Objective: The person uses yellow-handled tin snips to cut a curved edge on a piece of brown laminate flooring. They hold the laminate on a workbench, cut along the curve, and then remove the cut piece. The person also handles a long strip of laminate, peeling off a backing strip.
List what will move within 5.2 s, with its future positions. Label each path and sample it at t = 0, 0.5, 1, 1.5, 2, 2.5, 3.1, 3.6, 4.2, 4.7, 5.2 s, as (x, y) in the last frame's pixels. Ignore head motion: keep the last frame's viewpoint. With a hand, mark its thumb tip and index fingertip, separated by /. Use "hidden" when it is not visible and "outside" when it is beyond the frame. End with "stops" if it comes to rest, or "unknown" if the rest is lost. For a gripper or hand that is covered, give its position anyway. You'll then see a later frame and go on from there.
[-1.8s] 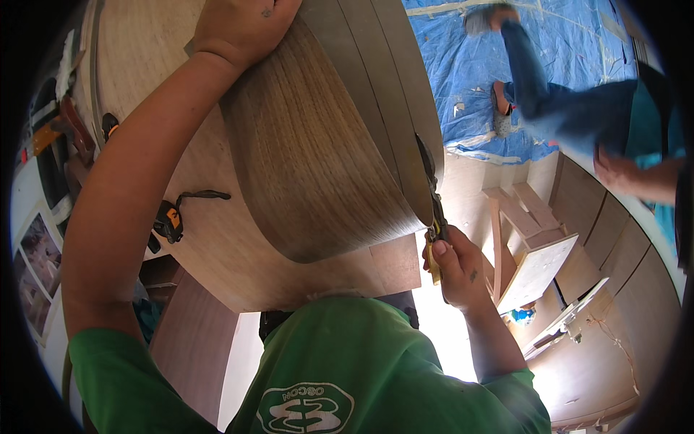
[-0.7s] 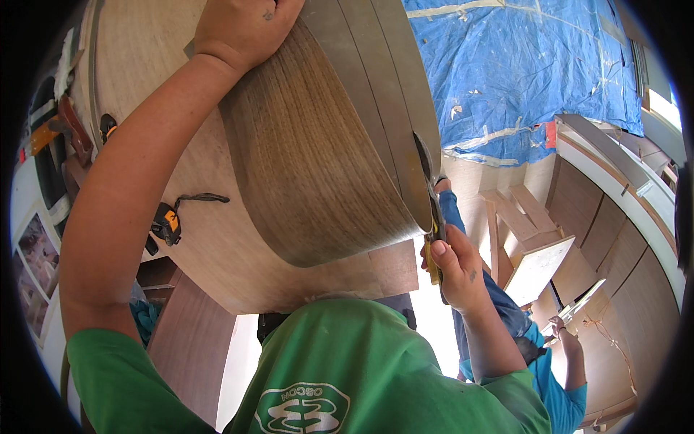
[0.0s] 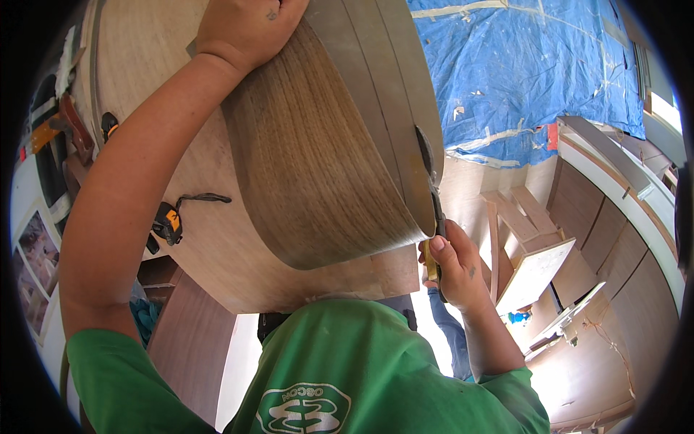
yellow-handled tin snips: (437, 206) (437, 203) (438, 203) (436, 212) (434, 209) (433, 206) (434, 203) (434, 207) (431, 288) (436, 306) (436, 311)
curled brown wood-grain laminate sheet: hidden hidden hidden (338, 139) (333, 142) (333, 142) (333, 141) (332, 140) (324, 121) stops
right hand: (432, 237)/(425, 238) (430, 234)/(426, 230) (431, 233)/(429, 234) (434, 242)/(425, 237) (432, 239)/(423, 237) (429, 236)/(424, 231) (429, 234)/(425, 229) (432, 239)/(425, 233) (420, 340)/(434, 287) (445, 350)/(452, 320) (457, 365)/(437, 327)

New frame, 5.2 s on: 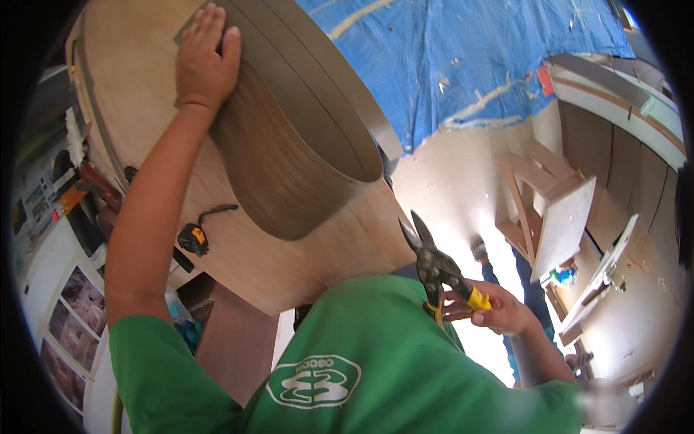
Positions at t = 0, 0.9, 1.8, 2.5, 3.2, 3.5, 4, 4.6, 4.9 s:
yellow-handled tin snips: (440, 269) (436, 198) (409, 175) (402, 169) (408, 170) stops
curled brown wood-grain laminate sheet: (295, 124) (295, 128) hidden (298, 132) (307, 141) stops
right hand: (472, 320)/(447, 286) (439, 260)/(441, 219) (419, 202)/(414, 194) (404, 187)/(399, 182) (408, 187)/(406, 195) (408, 180)/(403, 190) stops

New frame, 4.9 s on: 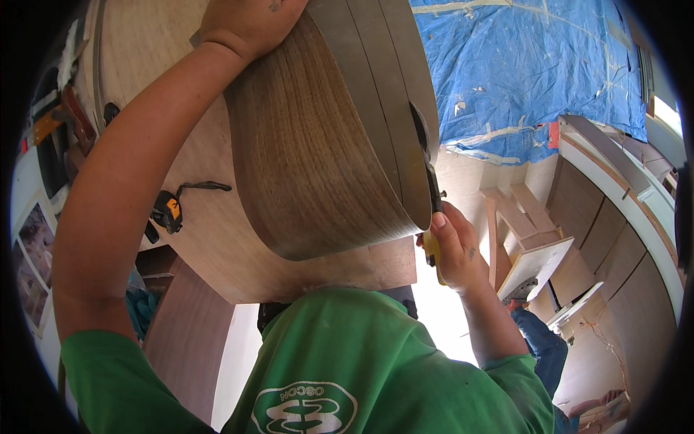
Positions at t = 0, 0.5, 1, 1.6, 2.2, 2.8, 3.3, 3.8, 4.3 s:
yellow-handled tin snips: (434, 193) (434, 191) (433, 189) (432, 183) (433, 180) (432, 181) (433, 177) (432, 172) (432, 167)
right hand: (434, 212)/(420, 221) (435, 211)/(419, 218) (434, 208)/(419, 214) (434, 204)/(420, 214) (434, 201)/(421, 209) (433, 201)/(422, 211) (432, 199)/(421, 208) (431, 196)/(420, 204) (432, 189)/(420, 198)

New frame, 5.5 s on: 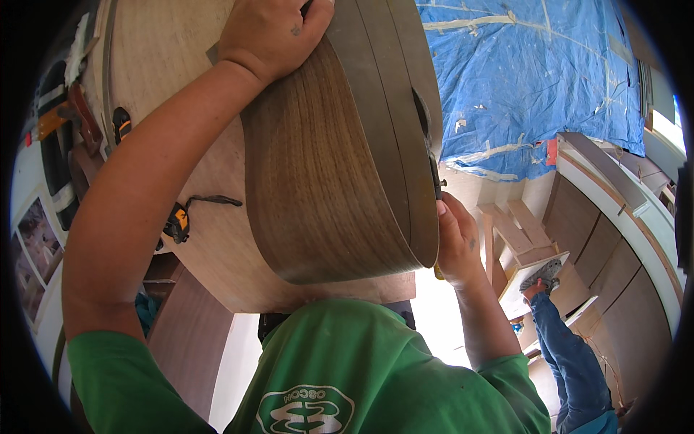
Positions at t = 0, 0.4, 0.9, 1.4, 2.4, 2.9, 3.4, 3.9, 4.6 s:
yellow-handled tin snips: (436, 180) (436, 181) (436, 177) (435, 174) (431, 191) (434, 230) (430, 238) (435, 235) (439, 234)
curled brown wood-grain laminate sheet: hidden (347, 151) (347, 151) (344, 145) (339, 135) (350, 163) (349, 167) (354, 178) (350, 180)
right hand: (436, 200)/(419, 205) (435, 201)/(421, 208) (438, 196)/(418, 198) (437, 193)/(415, 197) (436, 209)/(420, 205) (436, 248)/(423, 241) (430, 258)/(418, 258) (431, 255)/(421, 257) (438, 255)/(427, 260)

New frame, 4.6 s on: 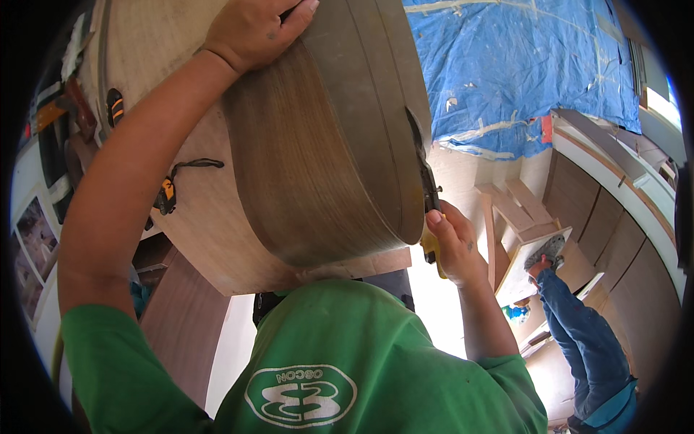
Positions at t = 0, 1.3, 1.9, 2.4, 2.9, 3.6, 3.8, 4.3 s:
yellow-handled tin snips: (429, 190) (427, 189) (427, 187) (427, 184) (429, 184) (427, 177) (428, 177) (427, 169)
right hand: (429, 210)/(420, 221) (427, 208)/(416, 219) (428, 206)/(416, 215) (428, 204)/(416, 213) (427, 202)/(417, 212) (427, 196)/(415, 206) (426, 195)/(416, 206) (435, 184)/(411, 194)

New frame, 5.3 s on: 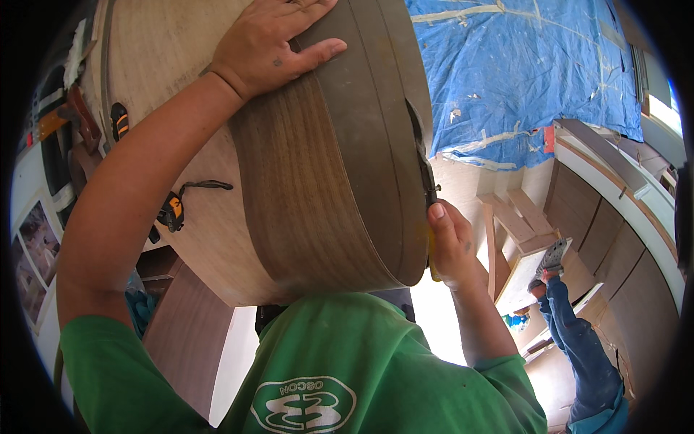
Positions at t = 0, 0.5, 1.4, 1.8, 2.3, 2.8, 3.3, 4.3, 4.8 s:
yellow-handled tin snips: (429, 189) (429, 185) (429, 179) (429, 173) (429, 170) (428, 167) (423, 164) (420, 164) (423, 155)
right hand: (435, 203)/(415, 215) (434, 200)/(416, 212) (435, 194)/(413, 209) (436, 187)/(414, 202) (436, 185)/(413, 199) (434, 182)/(412, 196) (432, 179)/(412, 192) (429, 180)/(412, 196) (430, 169)/(412, 188)

